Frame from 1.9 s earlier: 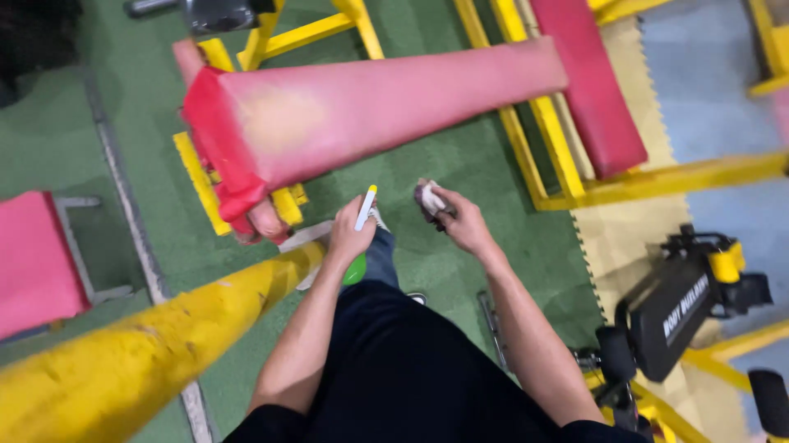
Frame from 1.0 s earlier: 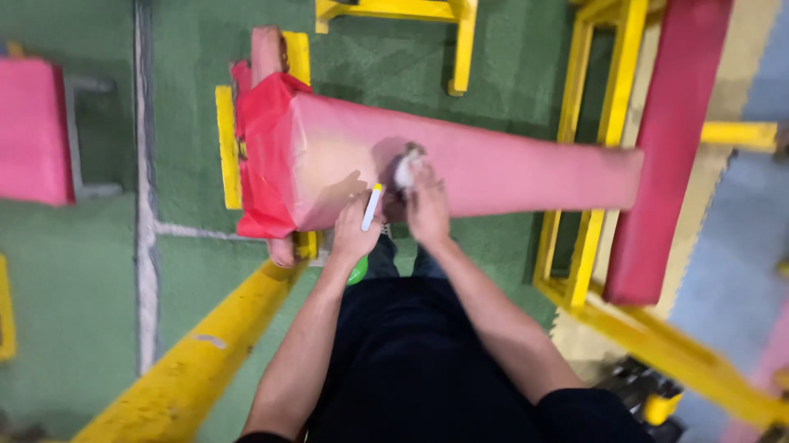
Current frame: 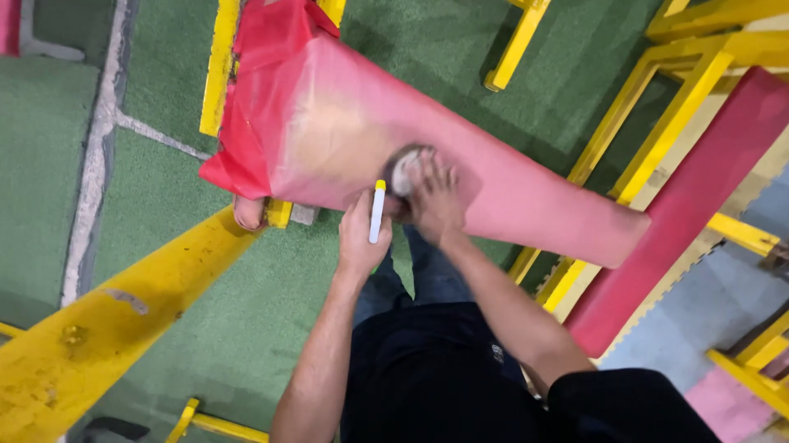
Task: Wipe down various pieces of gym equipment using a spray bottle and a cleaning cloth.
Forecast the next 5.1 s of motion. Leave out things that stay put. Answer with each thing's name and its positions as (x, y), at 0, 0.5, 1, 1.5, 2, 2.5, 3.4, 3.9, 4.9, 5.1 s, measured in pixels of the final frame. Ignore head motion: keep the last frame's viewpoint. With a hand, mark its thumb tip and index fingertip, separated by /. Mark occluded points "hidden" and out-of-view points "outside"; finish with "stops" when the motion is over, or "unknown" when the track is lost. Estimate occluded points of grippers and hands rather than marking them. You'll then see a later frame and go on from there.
green spray bottle with white head and yellow nozzle: (376, 219) (349, 242) (356, 254) (394, 249) (437, 230) (462, 226) (495, 233) (488, 249) (477, 243) (481, 245)
white and gray cleaning cloth: (408, 171) (396, 159) (446, 119) (478, 173) (463, 185) (492, 135) (510, 183) (556, 191) (507, 189) (539, 220)
left hand: (384, 214)/(384, 199) (355, 237)/(355, 219) (360, 251)/(366, 219) (396, 245)/(410, 219) (439, 226)/(448, 201) (467, 222)/(469, 197) (498, 229)/(503, 210) (489, 251)/(496, 239) (480, 242)/(495, 224) (484, 243)/(500, 226)
right hand: (414, 195)/(413, 165) (385, 183)/(394, 151) (454, 125)/(465, 110) (464, 182)/(488, 170) (448, 211)/(458, 184) (498, 135)/(495, 142) (498, 204)/(509, 182) (569, 189)/(565, 182) (494, 203)/(504, 186) (532, 229)/(545, 218)

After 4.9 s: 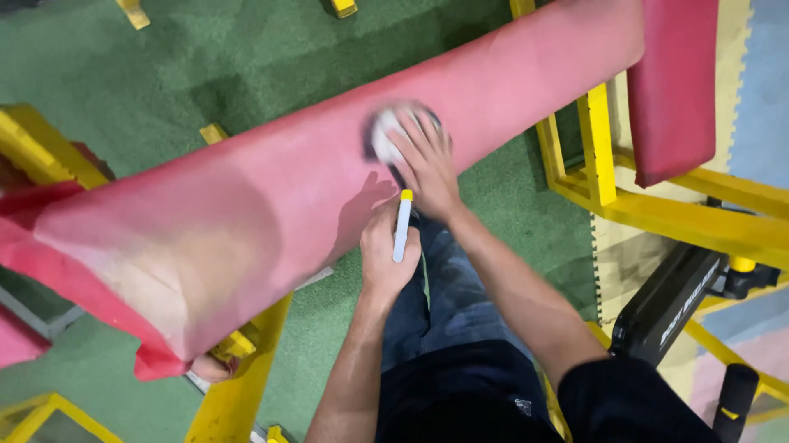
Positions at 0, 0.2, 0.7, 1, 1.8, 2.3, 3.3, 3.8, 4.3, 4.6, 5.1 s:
green spray bottle with white head and yellow nozzle: (401, 234) (409, 230) (417, 238) (423, 240) (461, 163) (482, 143) (576, 99) (606, 95) (618, 88) (616, 82) (607, 75)
white and gray cleaning cloth: (397, 133) (474, 118) (464, 127) (494, 79) (469, 63) (455, 46) (561, 5) (630, 17) (612, 71) (595, 80) (631, 42)
left hand: (404, 229)/(402, 195) (411, 224)/(411, 191) (421, 237)/(422, 205) (426, 238)/(429, 204) (469, 161)/(463, 135) (489, 135)/(480, 127) (582, 95)/(574, 68) (609, 92)/(612, 64) (620, 86)/(628, 63) (621, 84)/(628, 65) (613, 80)/(619, 62)
right hand: (397, 161)/(391, 133) (475, 135)/(480, 108) (461, 144)/(474, 118) (490, 102)/(510, 79) (467, 79)/(465, 50) (457, 67)/(444, 47) (557, 27)/(559, 5) (619, 29)/(633, 15) (622, 60)/(628, 60) (583, 81)/(609, 75) (631, 47)/(642, 41)

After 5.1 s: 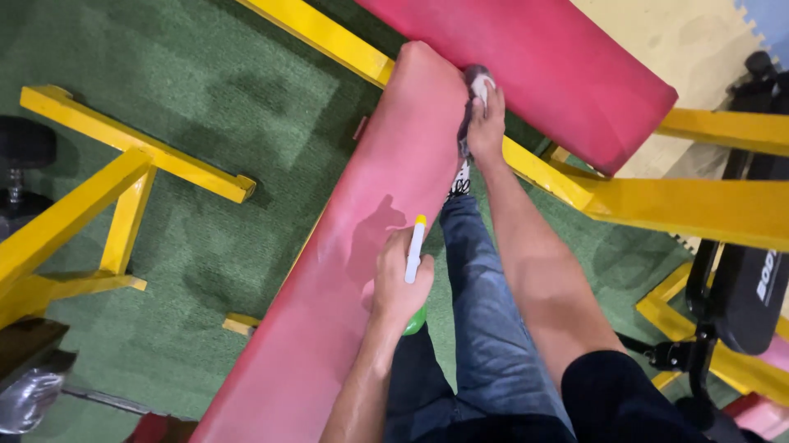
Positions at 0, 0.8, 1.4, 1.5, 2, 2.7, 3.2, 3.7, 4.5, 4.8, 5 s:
green spray bottle with white head and yellow nozzle: (414, 255) (415, 210) (378, 123) (368, 117) (351, 126) (293, 105) (268, 78) (247, 56) (261, 34) outside outside
white and gray cleaning cloth: (477, 94) (368, 124) (428, 45) (419, 40) (322, 45) outside (305, 26) outside (269, 5) outside outside
left hand: (422, 256)/(420, 230) (421, 208)/(410, 186) (384, 124)/(380, 117) (374, 116)/(359, 100) (356, 123)/(340, 103) (298, 92)/(301, 90) (269, 59)/(281, 60) (246, 42)/(258, 42) (264, 29)/(269, 27) outside outside
right hand: (478, 102)/(489, 82) (370, 138)/(366, 116) (442, 46)/(432, 35) (433, 42)/(424, 28) (343, 67)/(321, 46) (267, 13)/outside (324, 51)/(297, 5) (257, 6)/outside (294, 30)/outside outside outside

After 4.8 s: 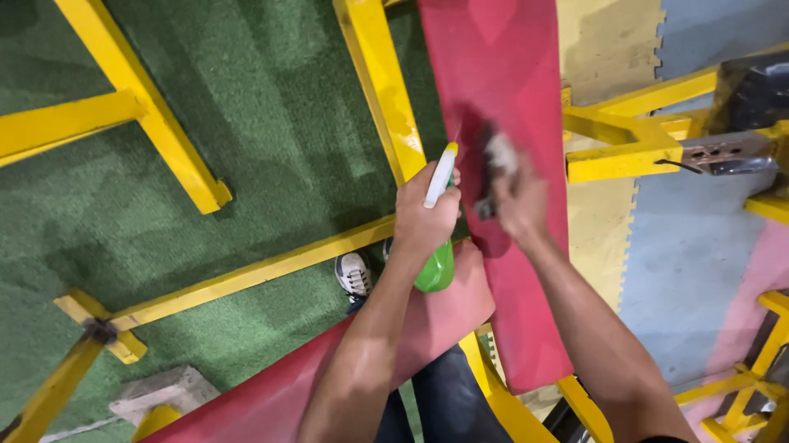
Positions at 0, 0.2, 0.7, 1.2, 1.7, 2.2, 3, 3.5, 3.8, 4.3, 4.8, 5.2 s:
green spray bottle with white head and yellow nozzle: (439, 181) (448, 177) (439, 175) (440, 156) (452, 166) (466, 188) (494, 233) (505, 260) (494, 287) (429, 334) (439, 361) (473, 381)
white and gray cleaning cloth: (497, 160) (521, 127) (442, 11) (453, 75) (480, 91) (532, 56) (492, 181) (494, 213) (536, 209) (500, 262) (494, 275) (561, 286)
left hand: (449, 191)/(455, 174) (458, 183)/(459, 173) (446, 180)/(446, 157) (449, 160)/(445, 130) (461, 171)/(462, 140) (475, 192)/(477, 168) (501, 237)/(507, 212) (511, 266)/(513, 258) (498, 294)/(502, 283) (477, 282)/(478, 263) (485, 300)/(498, 284) (522, 324)/(514, 317)
right hand: (494, 178)/(496, 149) (526, 154)/(538, 115) (434, 16)/outside (448, 110)/(435, 80) (466, 124)/(472, 81) (514, 73)/(552, 44) (484, 210)/(494, 176) (488, 240)/(496, 212) (518, 225)/(544, 199) (490, 285)/(493, 269) (490, 296)/(495, 279) (562, 292)/(566, 283)

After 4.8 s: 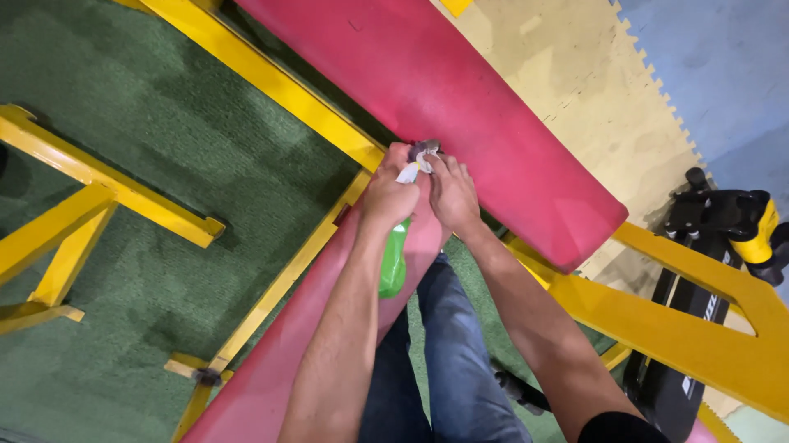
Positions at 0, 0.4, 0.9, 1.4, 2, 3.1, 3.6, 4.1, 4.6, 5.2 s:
green spray bottle with white head and yellow nozzle: (393, 256) (430, 257) (446, 184) (458, 184) (473, 201) (502, 244) (512, 238) (544, 229) (574, 244) (594, 266)
white and gray cleaning cloth: (425, 153) (506, 124) (432, 110) (475, 67) (476, 115) (521, 133) (575, 195) (553, 182) (567, 203) (578, 238)
left hand: (406, 176)/(412, 153) (449, 176)/(446, 176) (456, 183)/(449, 163) (467, 181)/(461, 167) (481, 199)/(474, 180) (512, 244)/(511, 226) (523, 239)/(518, 219) (553, 231)/(554, 212) (581, 246)/(582, 229) (600, 271)/(601, 253)
right hand: (434, 175)/(429, 156) (509, 129)/(511, 117) (428, 143)/(412, 119) (466, 87)/(485, 57) (471, 138)/(473, 107) (507, 143)/(527, 119) (567, 200)/(584, 181) (540, 203)/(551, 170) (556, 220)/(556, 197) (560, 250)/(573, 229)

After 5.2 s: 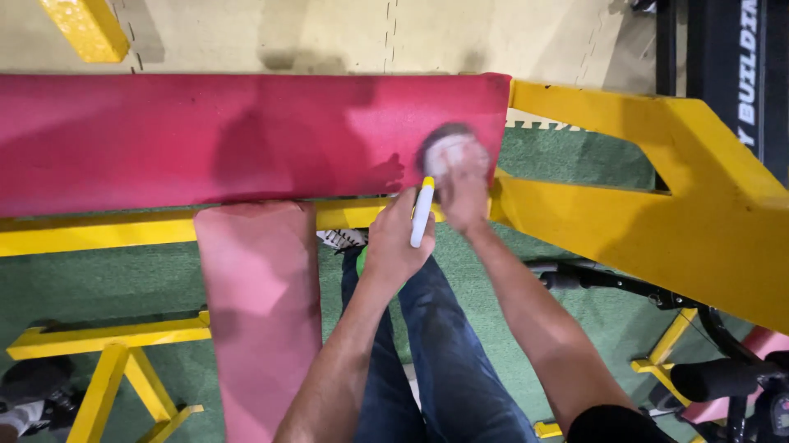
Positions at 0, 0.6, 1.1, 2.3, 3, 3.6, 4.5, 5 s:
green spray bottle with white head and yellow nozzle: (420, 218) (418, 229) (376, 268) (350, 314) (401, 303) (480, 299) (522, 333) (541, 363)
white and gray cleaning cloth: (449, 155) (458, 177) (394, 183) (336, 212) (358, 222) (515, 223) (563, 195) (593, 252)
left hand: (430, 218)/(422, 197) (426, 223)/(408, 196) (385, 257)/(372, 240) (356, 309)/(338, 287) (408, 296)/(390, 278) (486, 295)/(473, 270) (536, 322)/(513, 297) (560, 354)/(536, 326)
right hand: (438, 181)/(438, 149) (442, 200)/(451, 171) (417, 207)/(377, 203) (326, 235)/(314, 213) (379, 239)/(347, 225) (500, 247)/(498, 221) (535, 228)/(546, 194) (590, 279)/(574, 246)

